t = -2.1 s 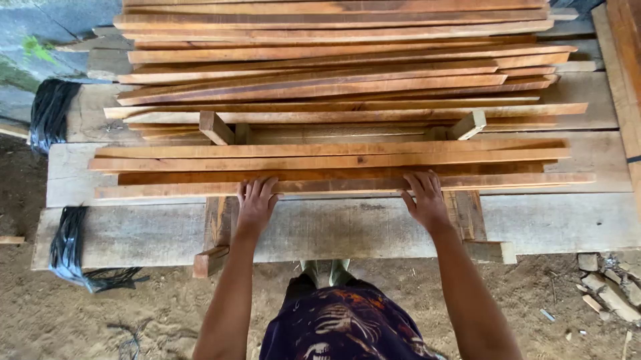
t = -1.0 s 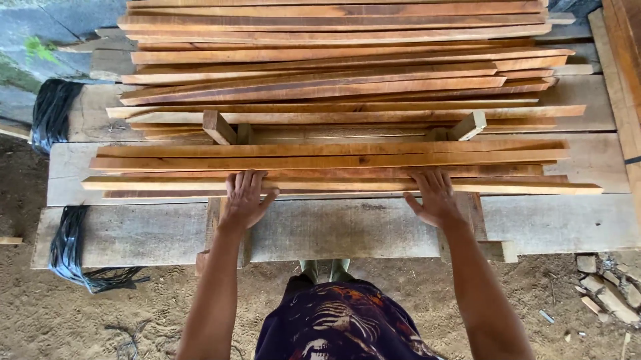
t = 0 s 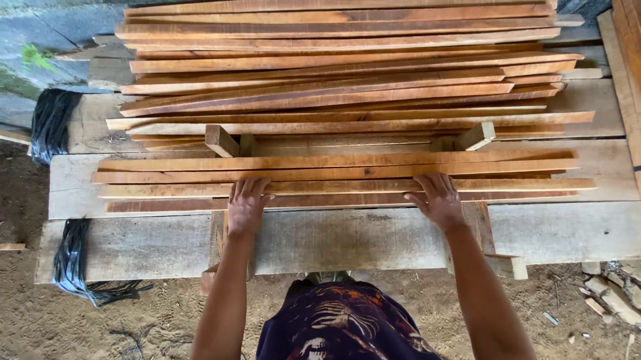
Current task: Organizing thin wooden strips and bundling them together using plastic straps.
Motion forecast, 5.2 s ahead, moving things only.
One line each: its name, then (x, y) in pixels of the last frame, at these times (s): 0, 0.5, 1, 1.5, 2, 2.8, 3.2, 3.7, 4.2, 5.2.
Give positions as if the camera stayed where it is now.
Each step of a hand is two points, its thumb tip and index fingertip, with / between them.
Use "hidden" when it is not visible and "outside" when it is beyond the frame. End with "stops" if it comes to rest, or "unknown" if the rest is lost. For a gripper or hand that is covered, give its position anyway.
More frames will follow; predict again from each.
left hand: (271, 198)/(269, 182) (272, 193)/(268, 181) (264, 185)/(259, 176) (276, 196)/(265, 180) (276, 191)/(261, 172) (294, 168)/(287, 160) (306, 192)/(295, 153) (291, 215)/(300, 166) (296, 215)/(302, 168) (292, 166)/(288, 166)
right hand: (406, 193)/(415, 177) (409, 189)/(414, 177) (411, 188)/(422, 181) (403, 191)/(406, 177) (400, 190)/(413, 161) (372, 165)/(382, 157) (365, 175)/(376, 154) (369, 209)/(360, 163) (365, 210)/(360, 163) (372, 164)/(385, 168)

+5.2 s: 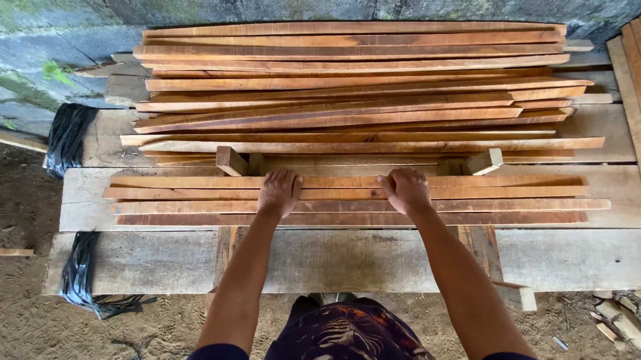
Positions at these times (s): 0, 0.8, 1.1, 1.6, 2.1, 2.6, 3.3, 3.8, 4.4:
orange wooden strip with a dark patch: (353, 40) (353, 40) (353, 40) (345, 46) (353, 75) (350, 93) (340, 187) (342, 216) (342, 213)
pinkish-brown wooden strip: (356, 65) (356, 65) (356, 65) (347, 68) (349, 76) stops
left hand: (299, 180)/(296, 181) (300, 148)/(292, 157) (292, 78)/(287, 74) (297, 67)/(288, 56) (292, 97)/(285, 80) (292, 109)/(282, 85) (289, 194)/(278, 179) (290, 223)/(283, 207) (276, 220)/(277, 205)
right hand: (379, 181)/(392, 186) (388, 125)/(397, 131) (389, 84)/(392, 73) (377, 77)/(397, 51) (391, 94)/(397, 79) (401, 112)/(416, 89) (391, 191)/(400, 177) (386, 222)/(391, 206) (399, 216)/(398, 208)

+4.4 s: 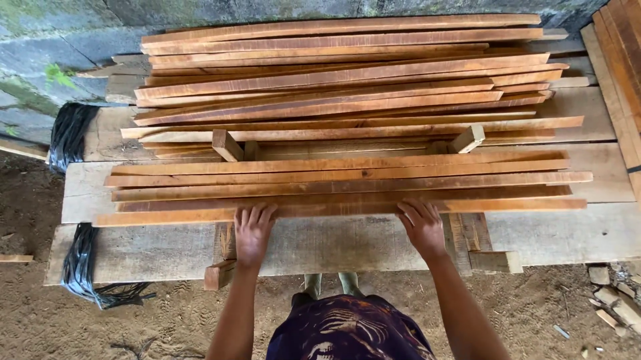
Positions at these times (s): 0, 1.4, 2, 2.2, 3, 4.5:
left hand: (274, 221)/(274, 205) (332, 208)/(336, 174) (294, 209)/(296, 195) (293, 202)/(293, 191) (291, 209)/(285, 178) (302, 216)/(304, 170)
right hand: (398, 212)/(398, 204) (347, 208)/(341, 174) (388, 205)/(391, 192) (390, 198)/(390, 188) (379, 203)/(386, 172) (333, 209)/(323, 169)

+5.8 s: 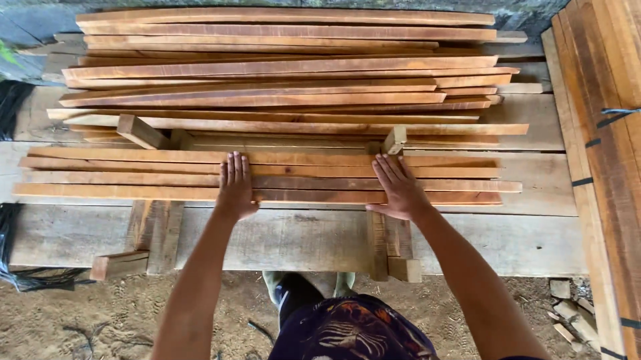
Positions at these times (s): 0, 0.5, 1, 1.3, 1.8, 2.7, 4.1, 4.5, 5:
left hand: (253, 204)/(245, 157) (330, 209)/(324, 162) (337, 211)/(333, 163) (362, 214)/(361, 165) (359, 211)/(360, 164) (358, 210)/(362, 163) (261, 201)/(258, 157) (261, 205)/(258, 160) (262, 209)/(259, 163)
right hand: (369, 209)/(374, 162) (371, 206)/(376, 163) (370, 208)/(375, 164) (370, 211)/(374, 166) (409, 212)/(411, 163) (410, 209)/(415, 166) (282, 205)/(282, 157) (282, 201)/(280, 159) (280, 205)/(279, 162)

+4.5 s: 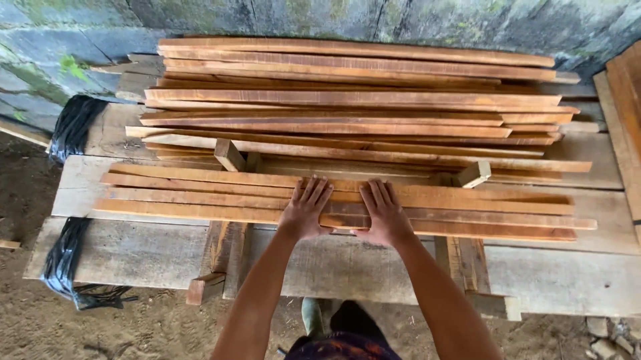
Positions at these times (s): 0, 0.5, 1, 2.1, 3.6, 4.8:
left hand: (329, 230)/(332, 186) (330, 235)/(333, 189) (255, 229)/(252, 182) (209, 223)/(199, 173) (211, 221)/(200, 176) (145, 222)/(135, 195)
right hand: (355, 229)/(360, 188) (353, 233)/(360, 191) (353, 241)/(363, 190) (264, 227)/(269, 180) (260, 221)/(262, 185) (264, 225)/(257, 207)

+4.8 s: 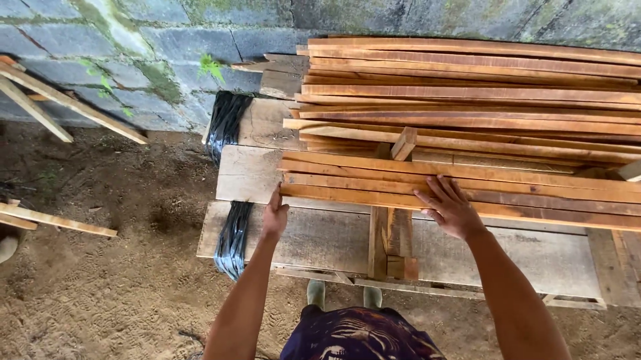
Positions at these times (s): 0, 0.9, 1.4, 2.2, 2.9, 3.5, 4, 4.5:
long pale wooden strip with a dark brown side: (486, 197) (486, 196) (483, 195) (508, 201) (506, 201) (495, 197) (484, 196) (482, 196)
left hand: (289, 208)/(279, 182) (281, 181)/(284, 177) (280, 176)/(285, 175) (299, 183)/(295, 184) (288, 185)/(292, 187) (279, 185)/(282, 177) (280, 183)/(283, 175) (279, 187)/(282, 181)
right hand: (423, 212)/(415, 194) (412, 197)/(410, 180) (382, 191)/(381, 177) (421, 198)/(414, 182) (411, 197)/(408, 183) (396, 194)/(393, 180) (380, 194)/(379, 179) (376, 194)/(376, 179)

